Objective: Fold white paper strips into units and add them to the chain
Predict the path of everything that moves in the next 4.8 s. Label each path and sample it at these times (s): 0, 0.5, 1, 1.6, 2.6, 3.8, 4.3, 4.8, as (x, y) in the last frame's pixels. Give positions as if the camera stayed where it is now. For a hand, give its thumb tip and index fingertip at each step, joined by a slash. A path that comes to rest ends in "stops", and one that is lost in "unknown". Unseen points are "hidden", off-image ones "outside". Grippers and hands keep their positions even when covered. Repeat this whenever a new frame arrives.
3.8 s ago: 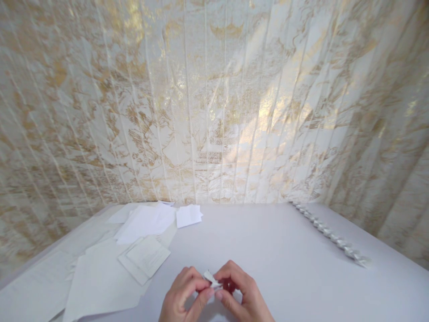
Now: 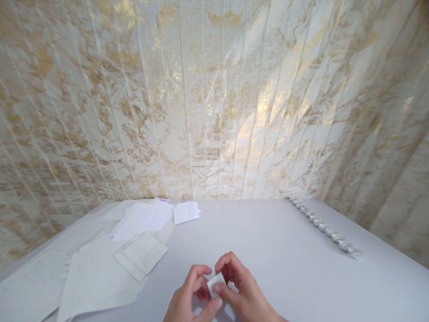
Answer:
small folded white paper unit: (217, 284) (216, 291) (213, 288) (215, 291) (217, 296) (217, 294) (217, 285) (216, 289)
right hand: (212, 287)/(216, 275) (215, 279)/(222, 284) (212, 284)/(219, 285) (214, 280)/(214, 273) (227, 293)/(221, 303) (230, 290)/(220, 283) (220, 293)/(219, 288) (226, 286)/(221, 291)

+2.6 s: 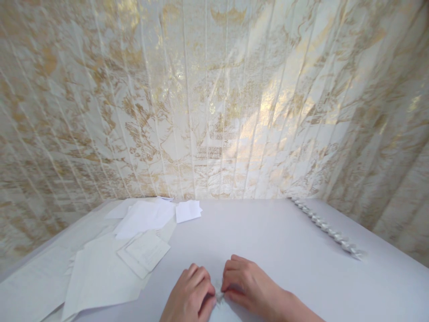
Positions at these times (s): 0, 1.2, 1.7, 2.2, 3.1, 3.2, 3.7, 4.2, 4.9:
small folded white paper unit: (219, 294) (219, 292) (219, 283) (218, 288) (216, 280) stops
left hand: (210, 296)/(212, 303) (207, 290)/(218, 281) (210, 284)/(209, 288) (205, 293)/(211, 298) (210, 279)/(210, 289) (209, 278)/(209, 288) (206, 281)/(213, 279) (212, 283)/(214, 283) (211, 277)/(215, 281)
right hand: (229, 292)/(223, 301) (232, 289)/(222, 282) (222, 292)/(221, 287) (228, 285)/(223, 289) (222, 275)/(221, 282) (222, 274)/(221, 281) (224, 276)/(221, 275) (223, 283)/(217, 282) (220, 279)/(216, 284)

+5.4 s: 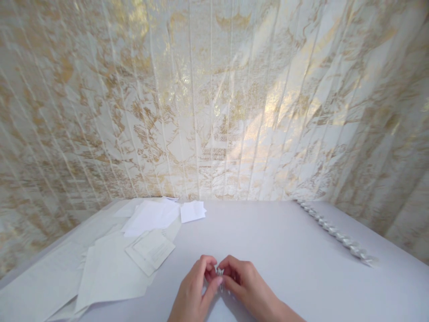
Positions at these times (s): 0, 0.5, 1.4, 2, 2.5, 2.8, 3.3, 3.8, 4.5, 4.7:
small folded white paper unit: (219, 274) (220, 275) (216, 283) (218, 286) (225, 285) (219, 272) (221, 278) (219, 283) (228, 272) (223, 278)
left hand: (217, 277)/(218, 272) (221, 275)/(218, 270) (225, 279)/(221, 283) (225, 286)/(213, 301) (218, 295)/(221, 289) (214, 280)/(216, 276) (218, 276)/(216, 284) (217, 277)/(210, 278) (222, 277)/(221, 291) (219, 271)/(220, 299)
right hand: (222, 279)/(218, 279) (223, 277)/(215, 278) (217, 280)/(222, 288) (219, 279)/(225, 288) (221, 272)/(225, 278) (223, 276)/(221, 273) (221, 275)/(224, 284) (222, 280)/(225, 272) (231, 275)/(230, 278) (231, 278)/(226, 287)

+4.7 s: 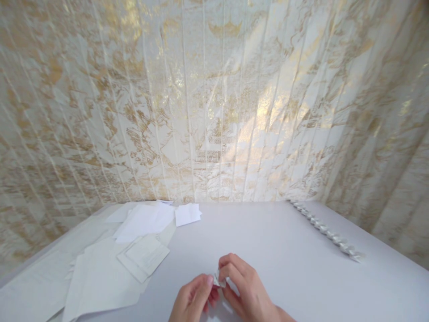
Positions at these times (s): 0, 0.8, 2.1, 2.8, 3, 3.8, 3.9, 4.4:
small folded white paper unit: (218, 281) (214, 288) (215, 280) (214, 280) (213, 284) (213, 281) stops
left hand: (213, 275)/(215, 303) (217, 280)/(209, 297) (218, 281)/(211, 302) (212, 285)/(202, 298) (211, 291)/(204, 298) (211, 277)/(209, 287) (209, 272)/(208, 280) (208, 277)/(209, 274)
right hand: (226, 280)/(221, 290) (213, 291)/(220, 295) (219, 285)/(216, 284) (219, 280)/(217, 283) (219, 280)/(216, 289) (224, 281)/(220, 286) (224, 277)/(222, 282) (217, 286)/(217, 290)

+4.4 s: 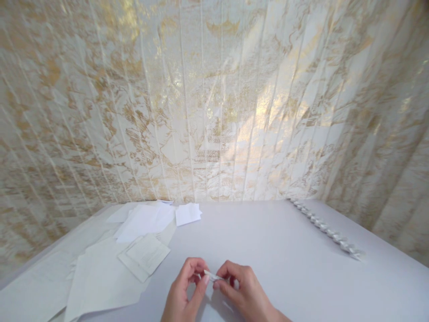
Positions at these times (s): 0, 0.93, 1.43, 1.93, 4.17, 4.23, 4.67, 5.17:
small folded white paper unit: (212, 276) (209, 276) (213, 283) (213, 286) (371, 263) stops
left hand: (208, 275)/(209, 272) (212, 278)/(213, 282) (201, 285)/(208, 280) (200, 288)/(210, 276) unknown
right hand: (217, 284)/(217, 288) (222, 277)/(221, 279) (225, 283)/(216, 277) (225, 288)/(213, 277) (374, 244)/(369, 243) (365, 236)/(361, 234) (228, 267)/(219, 263) (219, 282)/(209, 280)

